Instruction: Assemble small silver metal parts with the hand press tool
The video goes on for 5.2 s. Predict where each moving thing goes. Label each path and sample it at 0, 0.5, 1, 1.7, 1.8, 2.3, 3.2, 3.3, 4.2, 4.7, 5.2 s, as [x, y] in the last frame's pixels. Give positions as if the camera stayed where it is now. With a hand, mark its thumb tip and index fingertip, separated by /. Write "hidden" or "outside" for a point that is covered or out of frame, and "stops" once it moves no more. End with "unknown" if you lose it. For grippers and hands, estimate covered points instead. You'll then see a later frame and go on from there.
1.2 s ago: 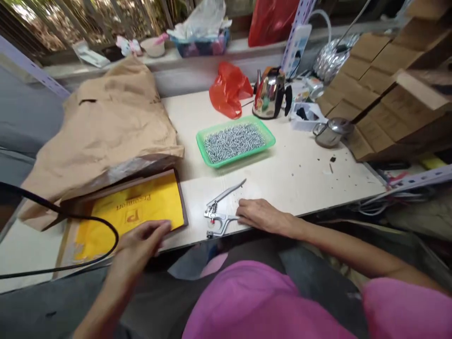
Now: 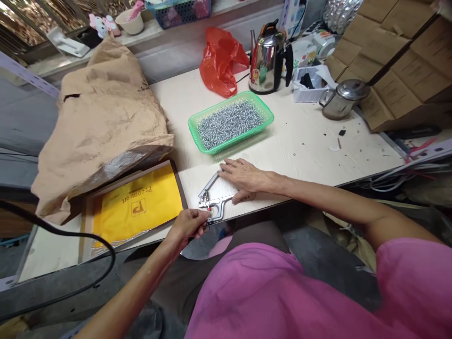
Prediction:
silver hand press pliers: [215, 200] [215, 200] [225, 191] [229, 194] [228, 191] [215, 197] [211, 213] [211, 213] [213, 197] [217, 196] [219, 196]
small silver metal pin: hidden hidden hidden hidden hidden hidden hidden hidden [172, 216] [213, 210] [214, 213]
left hand: [216, 211]/[207, 223] [214, 212]/[205, 224] [227, 200]/[227, 183] [232, 199]/[231, 192] [232, 199]/[232, 187] [249, 220]/[247, 201] [103, 236]/[109, 236] [93, 246]/[98, 245] [170, 216]/[170, 216] [216, 207]/[212, 215] [219, 210]/[211, 219]
right hand: [232, 203]/[220, 176] [232, 200]/[231, 181] [238, 202]/[233, 183] [237, 197]/[239, 192] [236, 196]/[238, 187] [225, 178]/[225, 178] [215, 145]/[206, 136] [221, 164]/[210, 157] [230, 207]/[233, 207] [235, 193]/[238, 196] [237, 193]/[239, 197]

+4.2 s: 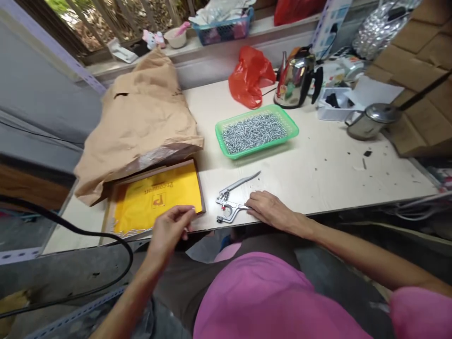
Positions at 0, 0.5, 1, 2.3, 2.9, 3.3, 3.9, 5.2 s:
silver hand press pliers: [234, 199] [238, 198] [240, 198] [241, 197] [250, 193] [251, 193] [237, 201] [234, 213]
small silver metal pin: [194, 211] [232, 211] [233, 214] hidden hidden hidden hidden hidden
left hand: [193, 211]/[191, 211] [236, 208]/[230, 216] [239, 212]/[229, 220] [240, 205]/[237, 200] [252, 198]/[251, 187] [253, 199]/[253, 192] [272, 227]/[272, 209] [142, 234]/[142, 239]
right hand: [248, 211]/[250, 211] [254, 198]/[256, 202] [256, 198]/[257, 202] [252, 200]/[252, 187] [260, 197]/[259, 187] [258, 197]/[259, 192] [255, 178]/[255, 179] [252, 172]/[247, 167]

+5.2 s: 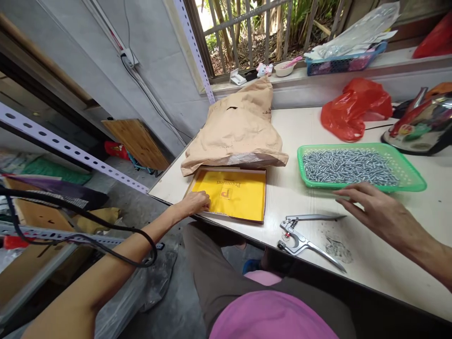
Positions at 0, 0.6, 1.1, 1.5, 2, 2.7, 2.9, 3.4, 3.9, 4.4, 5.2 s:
silver hand press pliers: [302, 237] [302, 237] [305, 225] [304, 220] [302, 219] [297, 220] [299, 220] [311, 219] [313, 219] [314, 222] [294, 224]
left hand: [209, 208]/[207, 211] [216, 199]/[214, 201] [295, 227]/[286, 229] [299, 232]/[283, 236] [298, 234]/[282, 237] [292, 231]/[281, 239] [297, 228]/[294, 223] [311, 229]/[319, 207] [311, 226]/[314, 215] [315, 225]/[315, 221] [338, 272]/[336, 247]
right hand: [341, 202]/[334, 195] [333, 228]/[325, 224] [317, 243]/[319, 243] [323, 238]/[316, 238] [311, 235]/[307, 214] [308, 230]/[302, 207] [308, 229]/[302, 206] [321, 236]/[319, 209] [325, 231]/[325, 218] [323, 227]/[324, 223] [292, 219]/[291, 220]

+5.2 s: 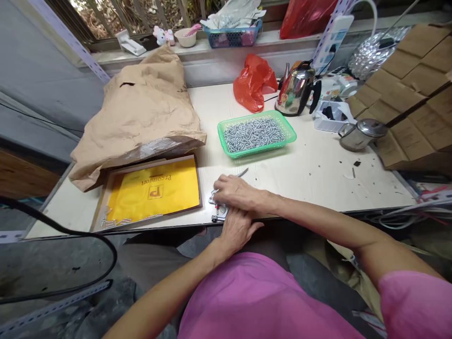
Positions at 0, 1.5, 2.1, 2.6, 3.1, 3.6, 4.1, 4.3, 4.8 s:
small silver metal pin: hidden hidden hidden hidden [170, 194] [219, 209] [223, 211] stops
left hand: [262, 225]/[258, 207] [81, 223]/[89, 218] [139, 205]/[145, 204] [155, 199]/[157, 203] [173, 195]/[172, 198] [221, 208]/[216, 215] [228, 211]/[219, 219] [229, 211]/[218, 218] [225, 210]/[217, 222]
right hand: [222, 199]/[223, 200] [193, 204]/[195, 208] [196, 211]/[199, 214] [194, 212]/[196, 215] [228, 198]/[224, 196] [248, 204]/[249, 207] [249, 204]/[248, 197] [247, 206]/[236, 178] [244, 201]/[240, 185]

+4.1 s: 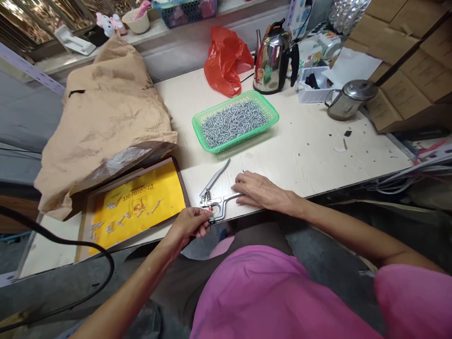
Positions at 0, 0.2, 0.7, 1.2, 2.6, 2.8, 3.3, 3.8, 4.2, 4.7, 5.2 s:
silver hand press pliers: [217, 197] [216, 196] [215, 197] [226, 190] [212, 201] [212, 200] [207, 204] [208, 210] [212, 202] [218, 196] [220, 196]
small silver metal pin: [211, 214] [211, 213] [210, 214] hidden hidden hidden [173, 169] hidden hidden hidden hidden
small silver metal pin: hidden hidden hidden hidden hidden hidden hidden hidden [158, 203] [210, 214] [213, 212]
left hand: [217, 212]/[209, 222] [217, 212]/[208, 222] [214, 212]/[207, 226] [228, 196]/[225, 176] [252, 218]/[249, 202] [252, 222]/[248, 203] [218, 216]/[221, 205] [154, 209]/[156, 209] [161, 206]/[163, 206] [212, 212]/[208, 220] [219, 211]/[209, 221]
right hand: [238, 200]/[236, 193] [237, 202]/[221, 175] [233, 198]/[227, 182] [238, 197]/[230, 177] [218, 186]/[219, 186] [204, 215]/[207, 216] [179, 173]/[172, 171] [219, 178]/[214, 175] [229, 210]/[231, 208] [234, 198]/[236, 201] [238, 196]/[238, 200]

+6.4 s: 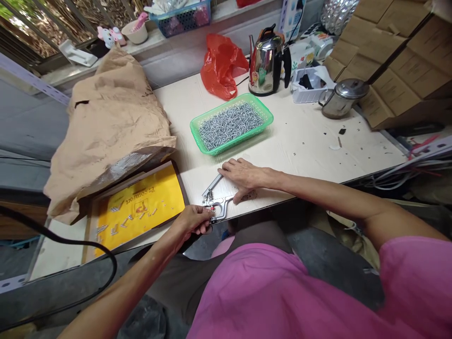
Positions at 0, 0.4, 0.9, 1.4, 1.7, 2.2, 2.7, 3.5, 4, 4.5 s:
silver hand press pliers: [218, 197] [218, 197] [229, 189] [229, 189] [216, 194] [212, 203] [211, 205] [214, 198] stops
small silver metal pin: hidden hidden hidden hidden hidden hidden hidden [196, 210] [210, 212] [211, 214]
left hand: [219, 212]/[211, 222] [215, 208]/[211, 214] [230, 198]/[227, 181] [230, 191]/[228, 187] [239, 206]/[240, 192] [252, 218]/[249, 201] [210, 213]/[214, 204] [195, 210]/[195, 215] [214, 209]/[209, 218] [217, 213]/[209, 222]
right hand: [233, 202]/[223, 176] [233, 199]/[231, 184] [240, 194]/[237, 181] [235, 189]/[236, 183] [234, 186]/[236, 180] [211, 198]/[212, 198] [189, 179]/[189, 182] [230, 203]/[233, 202] [233, 200]/[232, 202] [232, 204]/[231, 199]

